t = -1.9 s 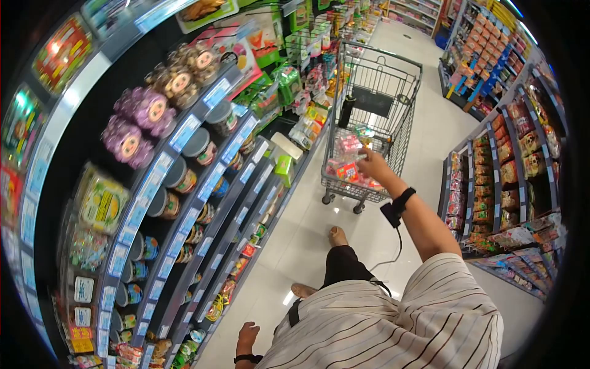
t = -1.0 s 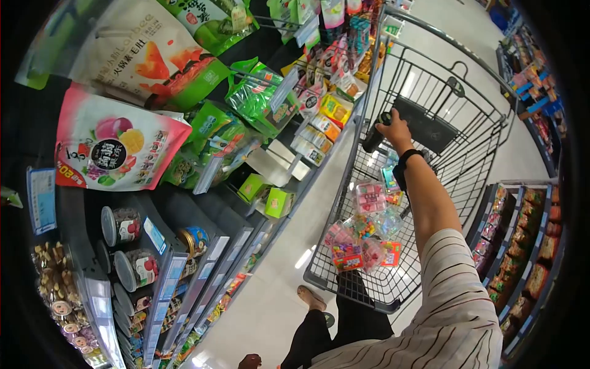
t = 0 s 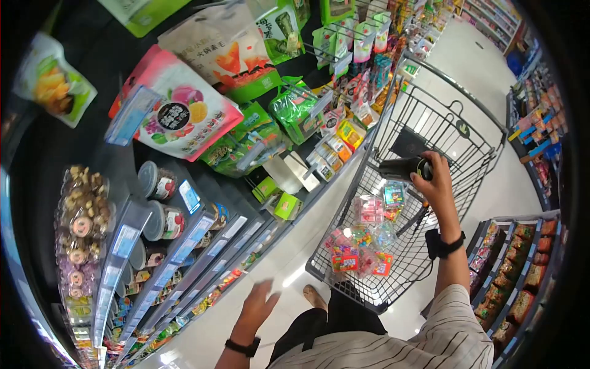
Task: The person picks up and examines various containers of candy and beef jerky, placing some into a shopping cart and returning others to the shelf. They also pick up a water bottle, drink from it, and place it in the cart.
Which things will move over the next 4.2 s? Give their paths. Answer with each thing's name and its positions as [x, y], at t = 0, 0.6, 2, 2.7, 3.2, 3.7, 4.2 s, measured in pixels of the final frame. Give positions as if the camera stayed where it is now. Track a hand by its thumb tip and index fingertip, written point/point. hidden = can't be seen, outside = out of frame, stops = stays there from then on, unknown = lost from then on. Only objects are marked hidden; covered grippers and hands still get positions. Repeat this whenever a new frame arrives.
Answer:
black water bottle with green flip lid: [406, 169] outside outside hidden hidden hidden hidden
left hand: [279, 296]/[270, 281] outside/[293, 331] outside unknown
right hand: [416, 176]/[425, 154] outside/[290, 365] unknown

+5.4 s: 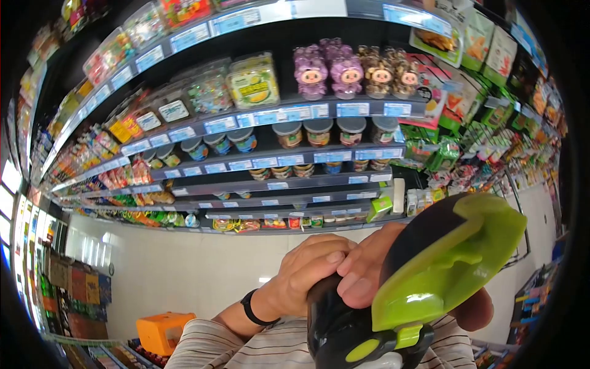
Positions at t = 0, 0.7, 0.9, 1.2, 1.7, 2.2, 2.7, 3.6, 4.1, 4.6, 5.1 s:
black water bottle with green flip lid: [360, 327] [351, 315] [341, 317] [333, 330] [336, 336] [333, 339] [411, 329] [498, 270] [486, 262] [450, 270] [468, 265]
left hand: [352, 281]/[343, 251] [333, 262]/[311, 244] [321, 265]/[291, 251] [309, 270]/[281, 262] [323, 282]/[290, 265] [326, 286]/[303, 266] [419, 283]/[436, 266] [470, 295]/[498, 246] [463, 283]/[487, 241] [430, 290]/[448, 253] [451, 281]/[466, 244]
right hand: [473, 299]/[388, 302] [497, 272]/[354, 268] [489, 300]/[328, 298] [476, 344]/[298, 327] [462, 353]/[323, 240] [424, 363]/[371, 214] [519, 297]/[523, 266] unknown

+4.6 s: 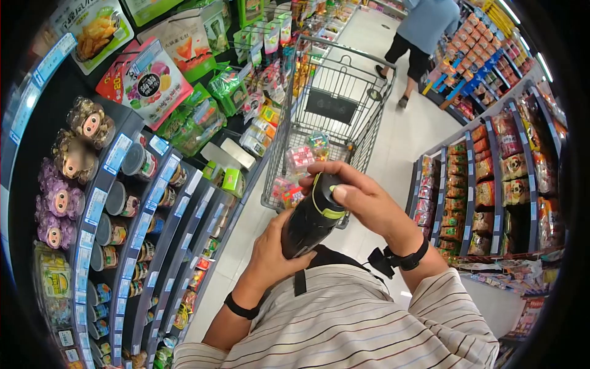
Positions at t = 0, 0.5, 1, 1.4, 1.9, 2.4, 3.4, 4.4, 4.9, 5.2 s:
black water bottle with green flip lid: [313, 217] [332, 177] [324, 97] [308, 112] [302, 120] stops
left hand: [312, 256]/[289, 209] [331, 212]/[308, 165] [277, 199]/[263, 186] [274, 213]/[261, 206] [279, 217]/[267, 214] [280, 221]/[269, 217] [283, 217]/[272, 213] [283, 226]/[272, 225] [285, 226]/[274, 225] [286, 229]/[276, 228]
right hand: [338, 192]/[312, 169] [339, 172]/[339, 125] [322, 86]/[334, 73] [303, 104]/[314, 94] [297, 113]/[307, 103] [301, 114]/[315, 103] [312, 119]/[319, 117] [325, 167]/[329, 164] [324, 175]/[330, 176] [322, 175]/[331, 180]

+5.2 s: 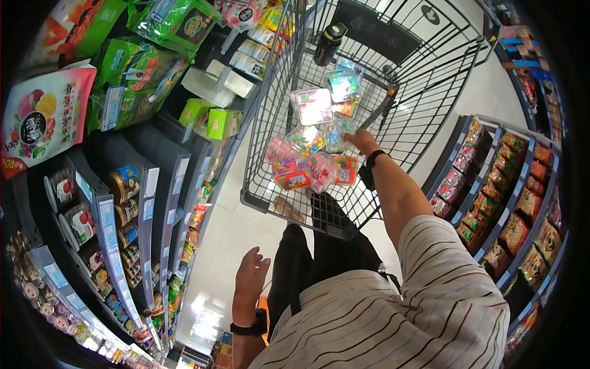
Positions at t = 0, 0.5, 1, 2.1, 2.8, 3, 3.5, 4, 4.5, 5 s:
clear box of pink candy rolls: [312, 106] [312, 106] [312, 106] [312, 106] [329, 84] [325, 84] [323, 86] [337, 90] [340, 159] [277, 280]
green-labeled beef jerky box: [344, 86] [344, 86] [344, 86] [360, 91] [345, 124] [339, 127] [341, 129] [339, 129] hidden hidden
left hand: [267, 260]/[257, 249] [266, 264]/[256, 253] [263, 266]/[254, 256] [275, 238]/[267, 223] [338, 112]/[325, 83] [326, 100]/[321, 67] [319, 102]/[332, 70] [346, 106]/[325, 64] [346, 189]/[344, 129] [231, 310]/[213, 258]
right hand: [341, 136]/[355, 140] [340, 135]/[354, 140] [346, 117]/[356, 120] [365, 93]/[361, 100] [352, 126]/[349, 134] [347, 129]/[346, 136] [349, 131]/[349, 135] [355, 133]/[356, 135] [358, 170]/[353, 141] [312, 316]/[311, 248]

